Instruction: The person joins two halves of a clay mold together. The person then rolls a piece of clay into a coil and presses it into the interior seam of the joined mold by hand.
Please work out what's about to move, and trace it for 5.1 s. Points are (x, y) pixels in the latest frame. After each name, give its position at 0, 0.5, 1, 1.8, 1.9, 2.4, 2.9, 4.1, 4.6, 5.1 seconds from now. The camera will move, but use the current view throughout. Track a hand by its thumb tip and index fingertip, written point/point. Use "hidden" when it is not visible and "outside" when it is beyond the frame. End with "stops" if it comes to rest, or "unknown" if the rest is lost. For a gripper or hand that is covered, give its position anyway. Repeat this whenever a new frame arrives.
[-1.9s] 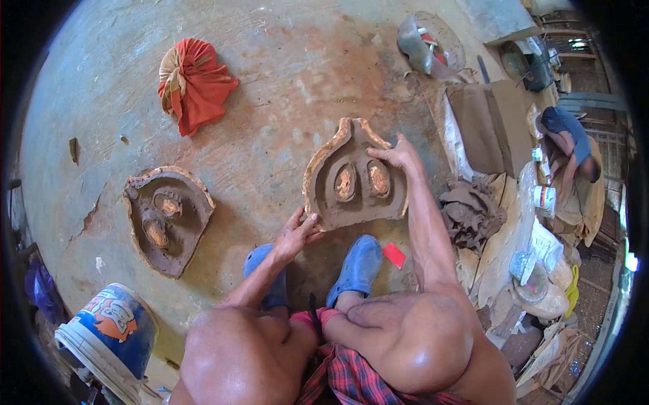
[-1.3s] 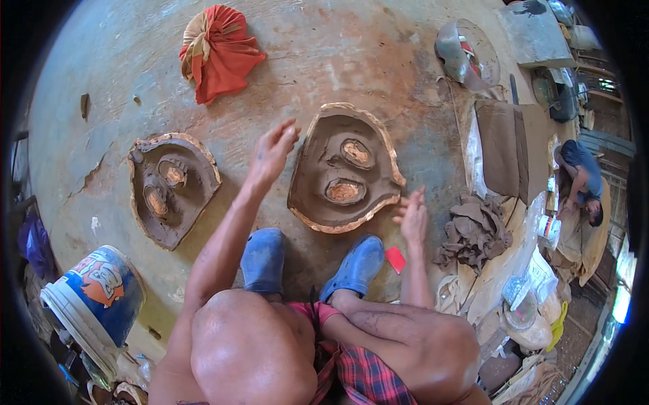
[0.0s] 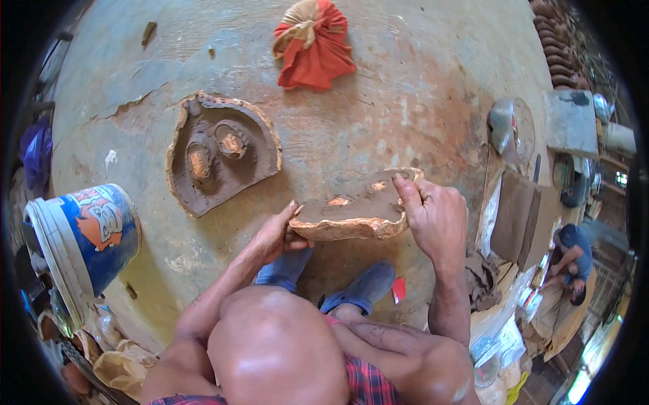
clay-lined plaster mold half: (355, 210) (356, 220) (356, 220) (356, 220) (356, 220) (373, 222) (365, 231) (374, 222) (373, 221) (372, 229)
clay-lined plaster mold half with white patch: (222, 152) (222, 152) (227, 143) (353, 169) (356, 172) (361, 181) (362, 185) (383, 167) (374, 176) (373, 180)
left hand: (293, 202)/(310, 218) (177, 197)/(183, 197) (175, 184)/(188, 172) (285, 204)/(296, 162) (287, 212)/(295, 166) (265, 214)/(287, 173) (277, 215)/(295, 176) (341, 233)/(324, 167) (343, 232)/(325, 169) (339, 231)/(336, 173)
right hand: (402, 180)/(415, 202) (359, 133)/(390, 131) (262, 111)/(281, 104) (414, 160)/(401, 140) (414, 165)/(401, 144) (429, 171)/(397, 149) (437, 183)/(398, 160) (433, 196)/(400, 167) (424, 207)/(404, 159) (420, 211)/(404, 169)

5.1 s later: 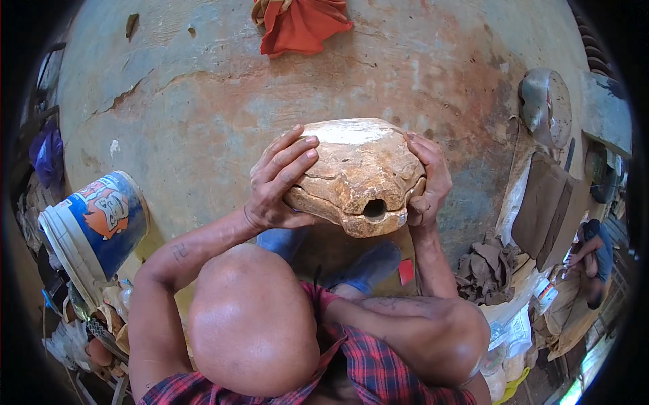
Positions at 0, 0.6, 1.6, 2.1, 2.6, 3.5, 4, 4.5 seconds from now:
clay-lined plaster mold half: (357, 220) (350, 198) (377, 181) (381, 178) (379, 179) hidden hidden (387, 168)
clay-lined plaster mold half with white patch: (353, 164) (353, 157) (382, 166) (391, 157) (391, 157) (394, 157) (382, 150) (422, 146)
left hand: (328, 214)/(318, 152) (325, 206)/(293, 135) (382, 127)/(349, 117) (375, 141)/(347, 124) (370, 142)/(343, 126) (339, 114)/(337, 118) (323, 95)/(329, 97) (338, 101)/(346, 95)
right hand: (417, 204)/(409, 143) (446, 170)/(413, 129) (454, 156)/(428, 168) (447, 160)/(428, 170) (444, 161)/(427, 169) (367, 146)/(351, 152) (454, 174)/(441, 162) (453, 146)/(450, 138)

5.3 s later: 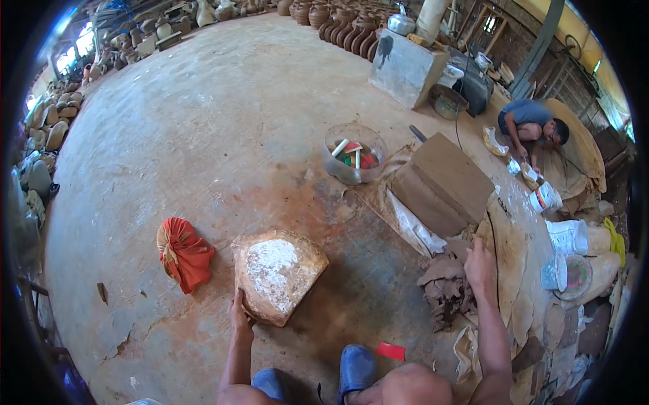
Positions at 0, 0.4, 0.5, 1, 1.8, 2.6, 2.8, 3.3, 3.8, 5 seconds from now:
clay-lined plaster mold half with white patch: (278, 272) (292, 268) stops
small piece of brown clay: hidden hidden hidden hidden (447, 255) (364, 293) (352, 282) (335, 265) (314, 284) (257, 290)
left hand: (238, 289)/(242, 294) (217, 295)/(216, 295) (213, 289)/(211, 287) (205, 293)/(201, 287) (202, 292)/(202, 280) (351, 291)/(352, 282) (346, 290)/(342, 268) (330, 262)/(331, 251) (317, 273)/(313, 289) (265, 284)/(260, 280)
right hand: (469, 252)/(472, 246) (468, 274)/(482, 256) (460, 286)/(479, 264) (451, 278)/(464, 255) (453, 258)/(453, 253) (365, 302)/(371, 287) (357, 291)/(363, 272) (339, 277)/(342, 251) (320, 290)/(320, 272) (283, 336)/(274, 321)

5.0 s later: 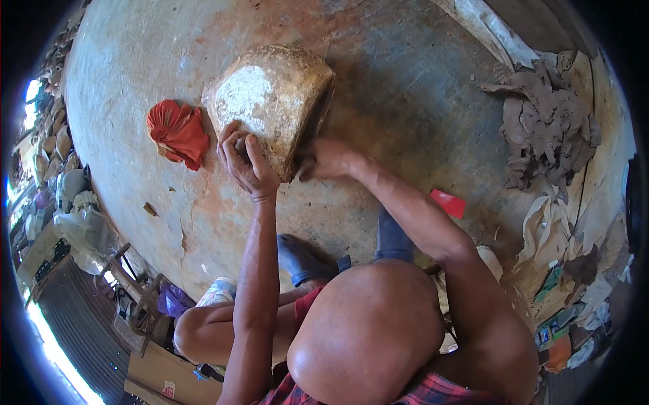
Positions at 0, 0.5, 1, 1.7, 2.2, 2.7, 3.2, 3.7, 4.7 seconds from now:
small piece of brown clay: (241, 148) (239, 152) (241, 150) (262, 139) (318, 198) (232, 148) (247, 130) stops
left hand: (247, 137)/(243, 132) (245, 140)/(242, 134) (249, 137)/(245, 133) (255, 142)/(264, 129) (319, 196)/(328, 201) (242, 127)/(252, 140) (252, 117)/(249, 121) stops
right hand: (302, 187)/(292, 165) (291, 199)/(290, 180) (292, 196)/(301, 182) (324, 154)/(318, 116) (322, 212)/(307, 188) (337, 147)/(340, 134) (317, 106)/(321, 97) (317, 97)/(326, 59) (323, 76)/(322, 55)

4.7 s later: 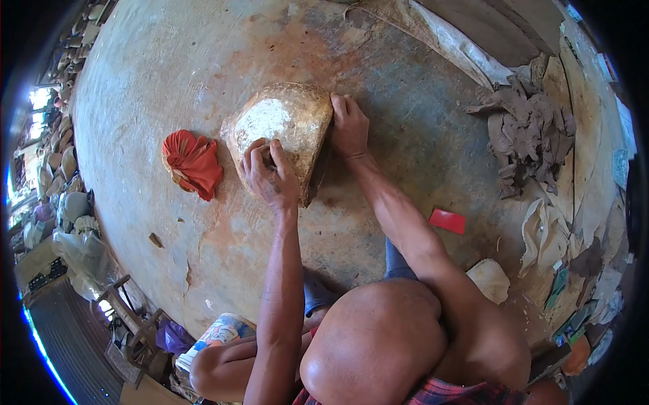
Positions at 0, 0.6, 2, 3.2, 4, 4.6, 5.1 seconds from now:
right hand: (330, 113)/(330, 93) (330, 123)/(334, 98) (322, 218)/(316, 197) (317, 186)/(320, 183) (330, 131)/(337, 128) (342, 131)/(343, 126) (339, 137)/(353, 138)

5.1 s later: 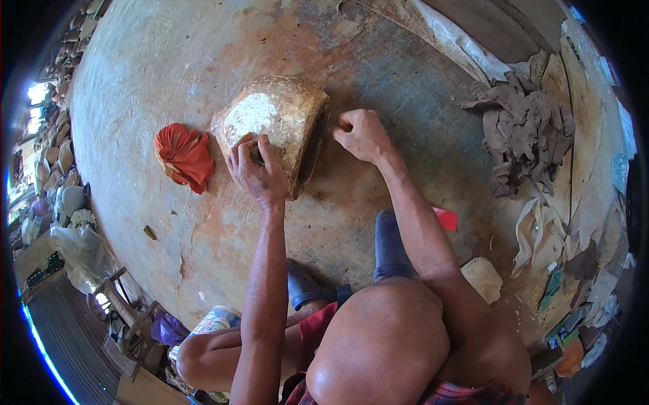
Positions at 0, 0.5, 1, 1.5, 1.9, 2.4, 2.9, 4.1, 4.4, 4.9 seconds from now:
right hand: (332, 130)/(346, 131) (320, 210)/(322, 205) (341, 149)/(342, 137) (333, 134)/(337, 123) (322, 129)/(327, 121) (320, 121)/(327, 85) (319, 116)/(326, 87) (336, 139)/(319, 124) (340, 142)/(318, 124) (320, 192)/(299, 176)

